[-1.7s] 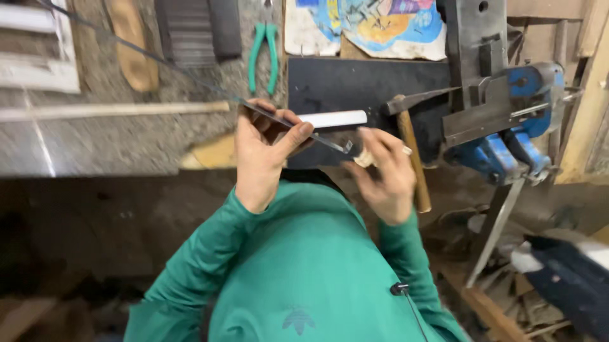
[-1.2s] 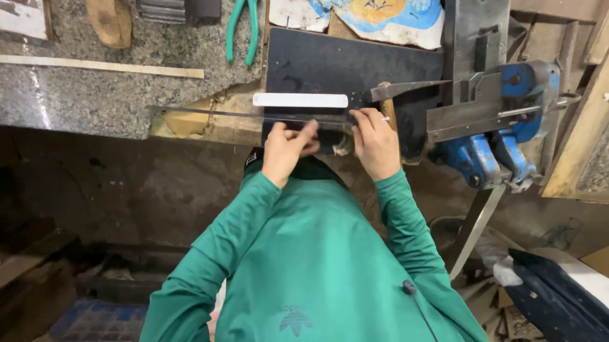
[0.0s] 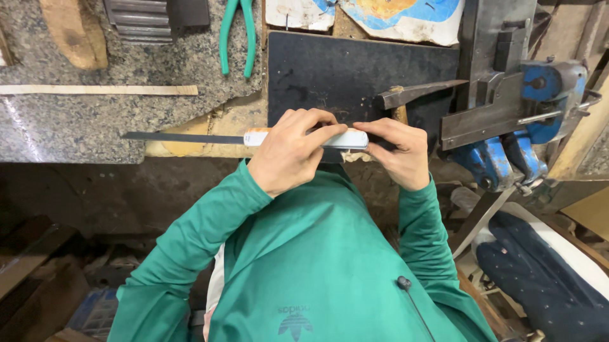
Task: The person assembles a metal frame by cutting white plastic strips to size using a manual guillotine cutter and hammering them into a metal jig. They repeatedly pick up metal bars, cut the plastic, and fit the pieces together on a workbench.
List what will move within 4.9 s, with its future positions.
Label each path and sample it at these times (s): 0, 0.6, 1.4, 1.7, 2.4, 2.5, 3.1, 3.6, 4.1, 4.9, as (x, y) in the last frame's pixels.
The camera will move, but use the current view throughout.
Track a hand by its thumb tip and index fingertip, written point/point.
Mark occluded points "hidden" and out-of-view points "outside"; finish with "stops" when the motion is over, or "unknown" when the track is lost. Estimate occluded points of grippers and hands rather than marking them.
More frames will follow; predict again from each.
dark steel strip: (238, 140) (243, 145) (244, 147) (245, 143) (255, 139) (257, 139) (276, 143) (267, 155) (274, 161) (276, 165)
white rounded template block: (306, 139) (312, 146) (314, 147) (314, 139) (323, 140) (322, 141) (340, 146) (340, 160) (347, 162) (351, 162)
left hand: (318, 147)/(343, 127) (331, 159)/(350, 133) (331, 155)/(351, 135) (332, 145)/(349, 128) (338, 147)/(355, 130) (340, 147)/(357, 130) (275, 149)/(286, 126) (268, 158)/(286, 138) (267, 168)/(290, 145) (264, 178)/(284, 166)
right hand: (361, 141)/(359, 121) (365, 148)/(363, 128) (362, 149)/(360, 130) (360, 142)/(358, 123) (362, 150)/(366, 127) (363, 149)/(366, 127) (377, 161)/(382, 139) (378, 176)/(383, 155) (382, 176)/(390, 153) (387, 174)/(396, 150)

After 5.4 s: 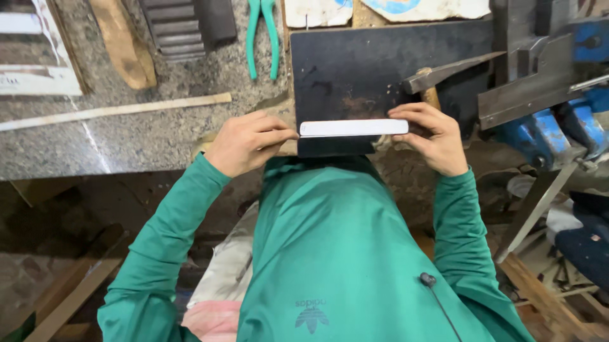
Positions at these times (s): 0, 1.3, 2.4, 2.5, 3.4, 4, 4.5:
dark steel strip: (297, 138) outside outside outside outside outside (595, 55)
white rounded template block: (354, 127) hidden (385, 105) (385, 105) (385, 105) (385, 105) (372, 99)
long steel bender lever: (531, 214) (496, 218) (496, 215) (489, 200) (491, 205) (498, 199) (544, 203)
left hand: (279, 147)/(294, 136) outside outside outside outside outside (544, 153)/outside
right hand: (396, 135)/(395, 114) (503, 264)/(517, 266) (500, 252)/(508, 254) (491, 242)/(499, 246) (487, 245)/(496, 246) (487, 243)/(496, 246) (593, 151)/outside

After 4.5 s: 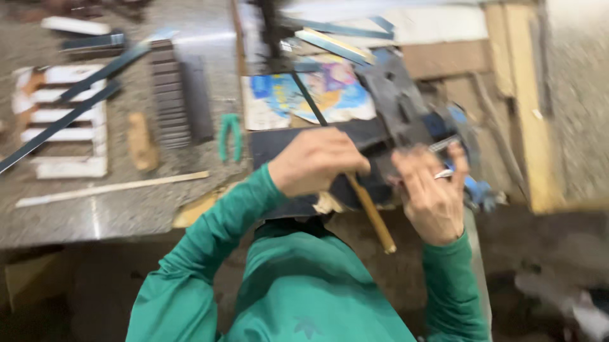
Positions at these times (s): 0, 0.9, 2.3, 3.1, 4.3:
dark steel strip: (322, 119) (210, 162) (273, 158) (322, 157) (419, 202)
white rounded template block: (310, 184) (297, 177) (296, 212) (319, 164) (319, 164)
wooden-handled hammer: (362, 195) (362, 195) (362, 195) (362, 195) (437, 280)
left hand: (340, 168)/(359, 162) (211, 171)/(209, 146) (264, 188)/(264, 159) (296, 186)/(299, 168) (376, 220)/(386, 210)
right hand: (398, 179)/(399, 160) (297, 189)/(299, 175) (289, 228)/(285, 200) (329, 185)/(329, 172) (411, 281)/(417, 274)

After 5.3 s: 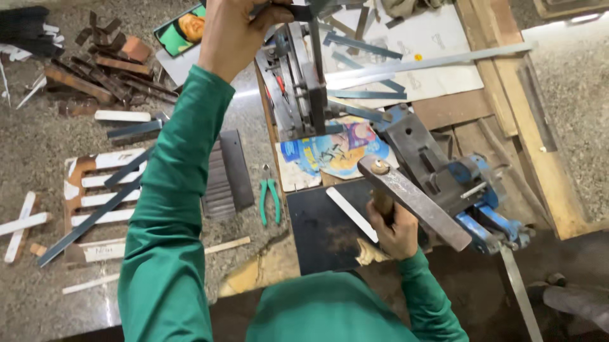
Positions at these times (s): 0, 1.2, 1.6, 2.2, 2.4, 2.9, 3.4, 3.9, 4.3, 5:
dark steel strip: (312, 13) (325, 14) (321, 9) (280, 114) (273, 164) (292, 206) (315, 217) (332, 223) (333, 221) (417, 181)
white rounded template block: (352, 214) (352, 214) (352, 214) (352, 214) (352, 214) (348, 231) (329, 265) (337, 275) (340, 270) (366, 233)
wooden-handled hammer: (385, 195) (373, 104) (344, 87) (382, 233) (373, 212) (386, 232) stops
left hand: (284, 11)/outside outside (267, 7)/outside (255, 135)/(253, 104) (259, 197)/(255, 169) (289, 227)/(284, 208) (311, 247)/(307, 222) (327, 253)/(322, 223) (328, 250)/(331, 229) (398, 210)/(406, 197)
right hand: (372, 208)/(380, 192) (343, 108)/(354, 90) (333, 120)/(341, 109) (372, 236)/(377, 212) (372, 224)/(376, 201) (349, 251)/(354, 235) (338, 293)/(336, 259) (346, 306)/(342, 273) (349, 303)/(346, 271) (475, 297)/(506, 286)

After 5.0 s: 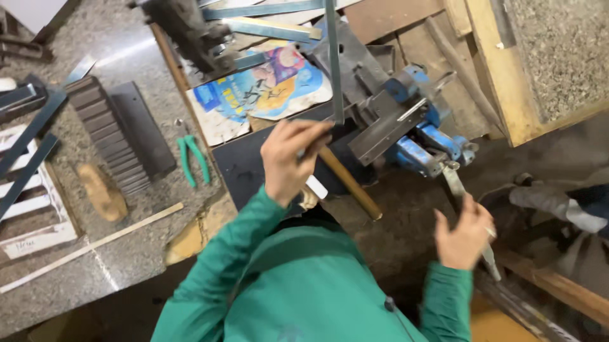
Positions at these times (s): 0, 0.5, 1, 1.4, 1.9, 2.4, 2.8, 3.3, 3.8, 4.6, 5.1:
dark steel strip: (338, 105) (359, 60) (355, 63) (353, 63) (358, 58) (361, 53) (359, 59) (165, 145) (208, 169) (258, 183) (261, 181)
white rounded template block: (315, 185) (315, 185) (315, 185) (315, 185) (315, 185) (315, 185) (315, 185) (292, 160) (255, 198) (278, 225) (277, 225)
long steel bender lever: (466, 214) (466, 234) (456, 233) (457, 234) (461, 235) (455, 226) (466, 215) stops
left hand: (324, 142)/(327, 126) (345, 78)/(352, 68) (341, 77)/(350, 69) (340, 79)/(349, 71) (330, 73)/(345, 65) (332, 67)/(347, 61) (342, 87)/(343, 69) (176, 175)/(178, 163) (211, 190)/(218, 173) (246, 209)/(258, 194) (253, 214)/(246, 181)
right hand: (438, 213)/(468, 197) (495, 276)/(511, 276) (486, 271)/(501, 266) (478, 269)/(492, 264) (488, 269)/(500, 269) (476, 262)/(493, 256) (455, 204)/(461, 196) (293, 176)/(299, 162) (259, 214)/(252, 176) (281, 240)/(276, 209) (280, 238)/(277, 207)

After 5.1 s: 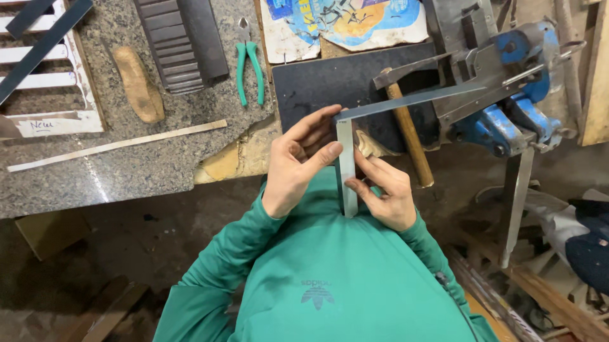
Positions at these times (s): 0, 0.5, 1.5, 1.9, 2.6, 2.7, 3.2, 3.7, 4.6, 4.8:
dark steel strip: (348, 114) (356, 115) (335, 98) (403, 122) (485, 44) (481, 31) (457, 13) (454, 16) (443, 20) (450, 20)
white rounded template block: (347, 168) (352, 171) (360, 124) stops
long steel bender lever: (515, 204) (515, 204) (515, 204) (515, 204) (488, 203) (478, 209) (483, 224) (472, 222) (477, 223) (481, 221)
left hand: (338, 149)/(335, 110) (345, 145)/(344, 109) (339, 120)/(336, 102) (371, 123)/(367, 108) (458, 69)/(472, 48) (458, 51)/(469, 35) (440, 20)/(449, 10) (430, 18)/(449, 11) (423, 26)/(437, 20) (430, 24)/(446, 16)
right hand: (347, 183)/(354, 148) (353, 188)/(359, 153) (368, 118)/(373, 97) (433, 149)/(426, 134) (478, 234)/(501, 225) (470, 241)/(484, 243) (507, 273)/(520, 273) (483, 261)/(496, 265) (484, 262)/(494, 260) (484, 256)/(497, 256)

